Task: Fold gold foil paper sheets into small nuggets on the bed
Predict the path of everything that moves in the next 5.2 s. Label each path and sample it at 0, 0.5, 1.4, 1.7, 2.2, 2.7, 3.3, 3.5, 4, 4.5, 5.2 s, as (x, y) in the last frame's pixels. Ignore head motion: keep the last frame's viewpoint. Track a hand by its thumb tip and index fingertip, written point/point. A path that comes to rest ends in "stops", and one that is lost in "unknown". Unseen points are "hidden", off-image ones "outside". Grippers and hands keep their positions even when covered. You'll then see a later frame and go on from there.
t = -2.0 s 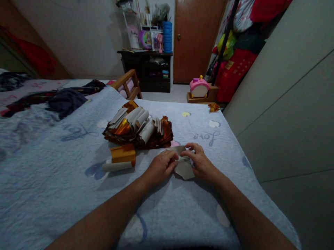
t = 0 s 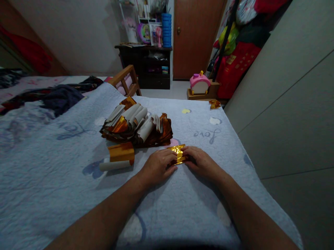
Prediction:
left hand: (175, 166)/(179, 162) (176, 161)/(179, 160) (172, 157)/(171, 159) (172, 157)/(170, 160) (171, 157)/(170, 160) (169, 155)/(168, 160) (169, 155)/(169, 159) (169, 156)/(169, 158) (174, 159)/(178, 159) (169, 166)/(172, 167) (167, 164)/(169, 166)
right hand: (186, 162)/(179, 158) (185, 159)/(178, 159) (186, 155)/(185, 157) (186, 155)/(186, 157) (186, 154)/(187, 156) (186, 154)/(187, 157) (186, 155)/(187, 157) (186, 154)/(187, 155) (183, 154)/(184, 156) (178, 155)/(183, 152) (194, 154)/(191, 146)

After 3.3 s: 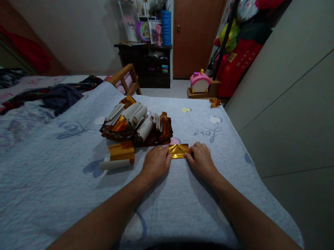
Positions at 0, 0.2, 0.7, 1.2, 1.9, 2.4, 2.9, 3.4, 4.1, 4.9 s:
left hand: (169, 154)/(169, 158) (169, 155)/(170, 157) (174, 158)/(178, 158) (170, 164)/(172, 166) (167, 163)/(170, 165) (172, 156)/(172, 156) (171, 155)/(170, 145) (172, 156)/(171, 144) (179, 158)/(180, 155) (180, 159)/(184, 156)
right hand: (187, 153)/(188, 156) (186, 153)/(187, 154) (184, 153)/(184, 154) (179, 154)/(183, 151) (194, 153)/(191, 144) (184, 154)/(183, 147) (185, 155)/(185, 142) (185, 156)/(186, 152) (185, 160)/(183, 157) (189, 156)/(189, 160)

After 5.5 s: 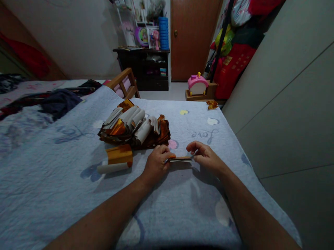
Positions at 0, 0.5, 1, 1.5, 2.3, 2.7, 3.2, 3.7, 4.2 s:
left hand: (170, 159)/(176, 158) (171, 162)/(173, 163) (177, 161)/(175, 162) (184, 169)/(179, 159) (178, 155)/(174, 153) (177, 162)/(178, 156) (181, 164)/(175, 153) (177, 156)/(180, 153) (172, 158)/(169, 160)
right hand: (194, 159)/(188, 152) (191, 160)/(185, 159) (184, 152)/(187, 154) (178, 161)/(178, 157) (179, 166)/(175, 161) (182, 160)/(178, 158) (186, 160)/(181, 160) (184, 155)/(184, 147) (189, 156)/(186, 148)

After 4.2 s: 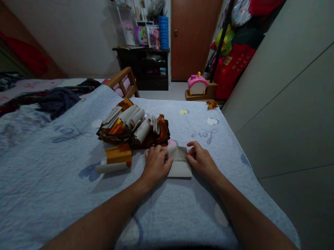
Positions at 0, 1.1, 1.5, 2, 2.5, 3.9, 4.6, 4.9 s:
left hand: (171, 158)/(168, 160) (179, 167)/(187, 161) (177, 166)/(187, 161) (178, 165)/(184, 164) (179, 164)/(180, 169) (178, 166)/(178, 172) (173, 170)/(177, 169) (175, 164)/(179, 165)
right hand: (188, 156)/(186, 148) (198, 165)/(194, 163) (194, 173)/(190, 166) (193, 170)/(184, 170) (188, 167)/(185, 170) (187, 166)/(188, 172) (189, 175)/(186, 167) (188, 163)/(188, 168)

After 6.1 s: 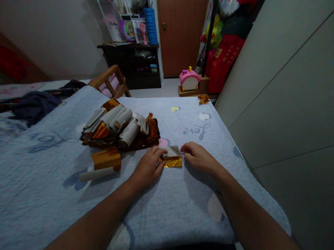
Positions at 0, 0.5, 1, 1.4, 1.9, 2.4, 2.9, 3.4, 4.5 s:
left hand: (164, 161)/(168, 156) (165, 159)/(169, 158) (168, 163)/(172, 161) (170, 165)/(174, 163) (171, 164)/(175, 163) (169, 163)/(174, 162) (171, 167)/(178, 164) (171, 162)/(175, 163) (166, 160)/(170, 160)
right hand: (185, 155)/(181, 155) (186, 155)/(181, 160) (185, 155)/(179, 159) (187, 157)/(178, 163) (177, 161)/(178, 162) (174, 165)/(176, 158) (184, 166)/(180, 153) (184, 168)/(177, 158) (180, 160)/(176, 159)

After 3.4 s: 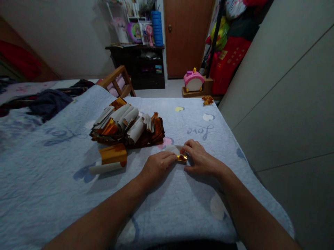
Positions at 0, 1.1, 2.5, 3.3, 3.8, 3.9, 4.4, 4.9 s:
gold foil paper sheet with grey backing: (178, 156) (176, 157) (173, 157) (171, 155) (172, 155) (173, 155) (172, 155) (170, 154)
left hand: (175, 160)/(179, 161) (170, 158)/(174, 158) (165, 156)/(174, 152) (165, 164)/(171, 162) (170, 159)/(171, 160) (170, 159)/(171, 160) (171, 159)/(171, 160) (169, 158)/(165, 148)
right hand: (187, 167)/(181, 157) (183, 159)/(180, 157) (180, 165)/(177, 168) (174, 164)/(170, 165) (177, 160)/(177, 159) (178, 160)/(177, 159) (176, 159)/(174, 156) (178, 162)/(169, 155)

